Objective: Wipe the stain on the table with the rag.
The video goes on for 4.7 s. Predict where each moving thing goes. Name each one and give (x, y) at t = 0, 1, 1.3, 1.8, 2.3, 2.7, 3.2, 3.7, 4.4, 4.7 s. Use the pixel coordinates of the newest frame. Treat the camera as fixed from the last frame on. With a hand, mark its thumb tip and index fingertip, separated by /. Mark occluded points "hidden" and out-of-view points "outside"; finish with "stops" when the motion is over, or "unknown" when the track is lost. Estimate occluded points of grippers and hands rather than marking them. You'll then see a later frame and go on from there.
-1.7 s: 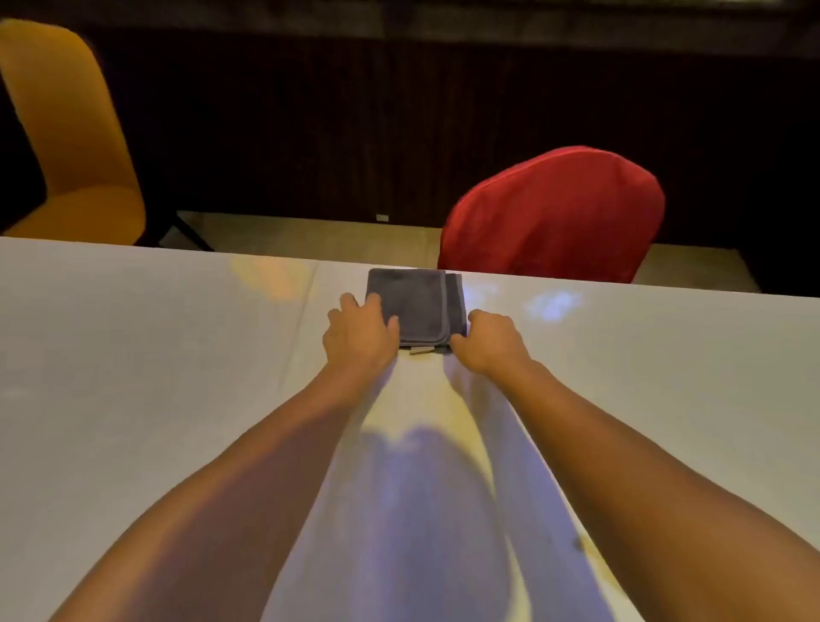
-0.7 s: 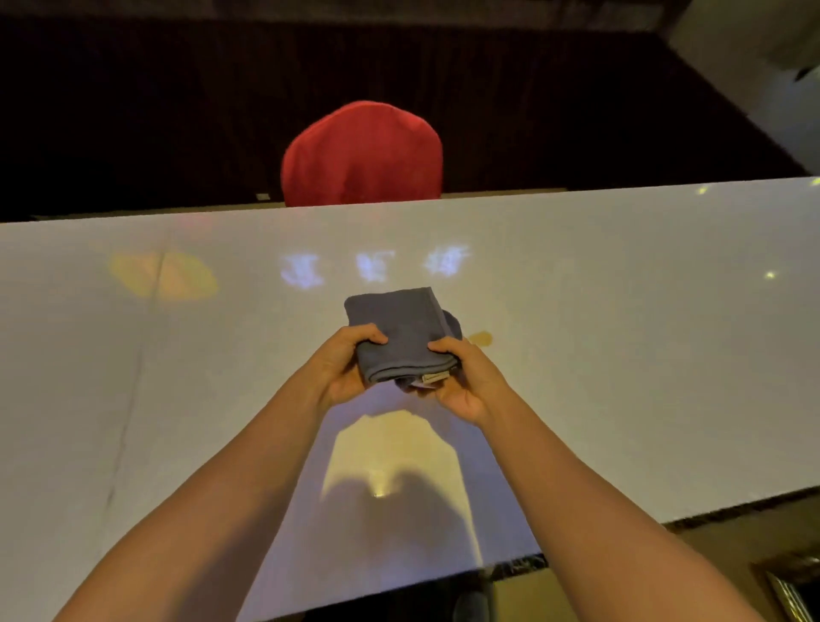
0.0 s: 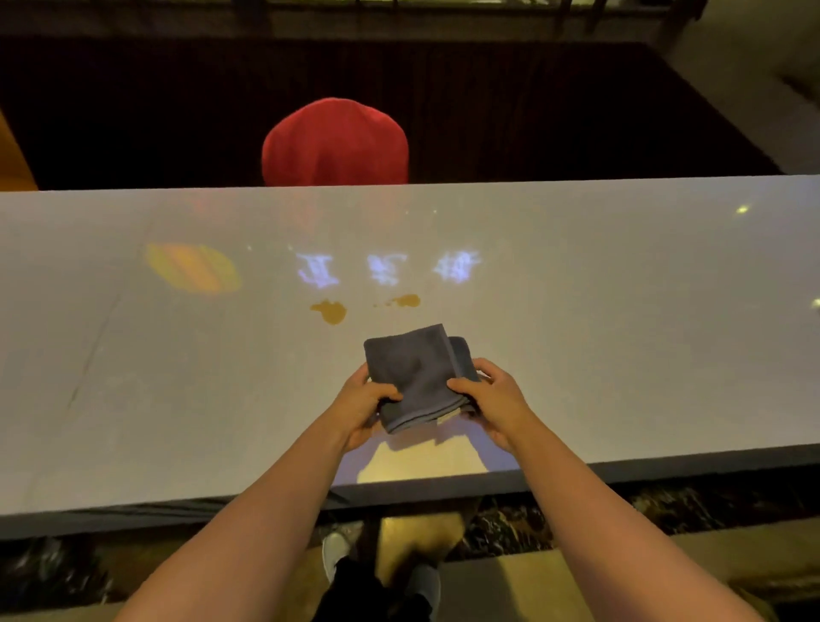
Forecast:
folded dark gray rag: (419, 376) (475, 381) (480, 377) (426, 399) (285, 408) (276, 412) (335, 345) (364, 310) (438, 295) (466, 292)
left hand: (401, 400)/(396, 361) (357, 405)/(334, 379) (350, 406)/(331, 379) (342, 405)/(329, 381) (243, 370)/(241, 368) (234, 370)/(229, 371) (280, 347)/(267, 332) (292, 341)/(267, 333) (298, 342)/(267, 333) (301, 338)/(268, 330)
right hand: (449, 385)/(453, 374) (441, 377)/(450, 349) (457, 379)/(459, 350) (403, 409)/(403, 377) (251, 456)/(239, 419) (228, 479)/(232, 471) (308, 386)/(300, 365) (343, 339)/(334, 319) (420, 312)/(417, 289) (350, 341)/(344, 314)

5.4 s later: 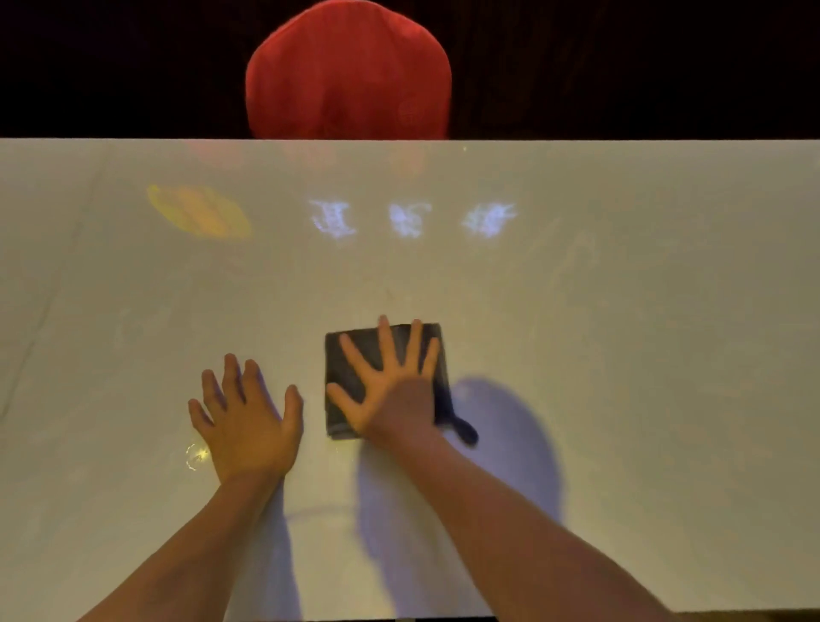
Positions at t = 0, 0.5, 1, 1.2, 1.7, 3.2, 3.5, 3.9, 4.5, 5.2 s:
folded dark gray rag: (387, 380) (464, 344) (467, 341) (398, 402) (377, 389) (265, 326) (237, 320) (162, 459) (369, 378) (581, 351)
left hand: (289, 389)/(249, 370) (289, 388)/(248, 369) (290, 386)/(248, 366) (288, 387)/(246, 365) (286, 389)/(246, 366) (311, 437)/(262, 424) (326, 436)/(267, 427) (333, 449)/(270, 440) (338, 442)/(277, 436) (394, 423)/(341, 399)
right hand: (337, 385)/(352, 337) (417, 336)/(445, 295) (422, 330)/(447, 293) (377, 430)/(352, 389) (356, 414)/(335, 375) (234, 341)/(228, 303) (215, 339)/(194, 312) (164, 489)/(121, 486) (340, 395)/(337, 350) (542, 339)/(565, 308)

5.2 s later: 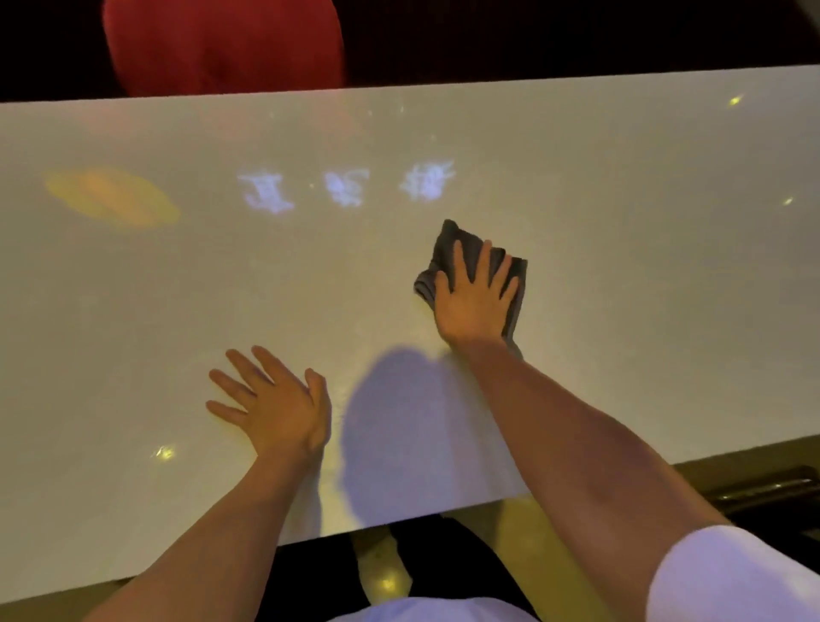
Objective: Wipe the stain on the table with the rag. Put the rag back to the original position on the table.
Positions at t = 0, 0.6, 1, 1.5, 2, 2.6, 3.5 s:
folded dark gray rag: (473, 282) (425, 303) (423, 313) (391, 294) (177, 148) outside (86, 136)
left hand: (309, 372)/(255, 358) (313, 369)/(256, 356) (386, 295)/(369, 302) (362, 265)/(374, 281) (86, 94)/(124, 107) outside (26, 132)/(16, 112)
right hand: (442, 277)/(462, 246) (388, 315)/(405, 279) (466, 294)/(485, 273) (419, 279)/(417, 275) (235, 101)/(207, 73) (50, 86)/(28, 77) (139, 121)/(125, 108)

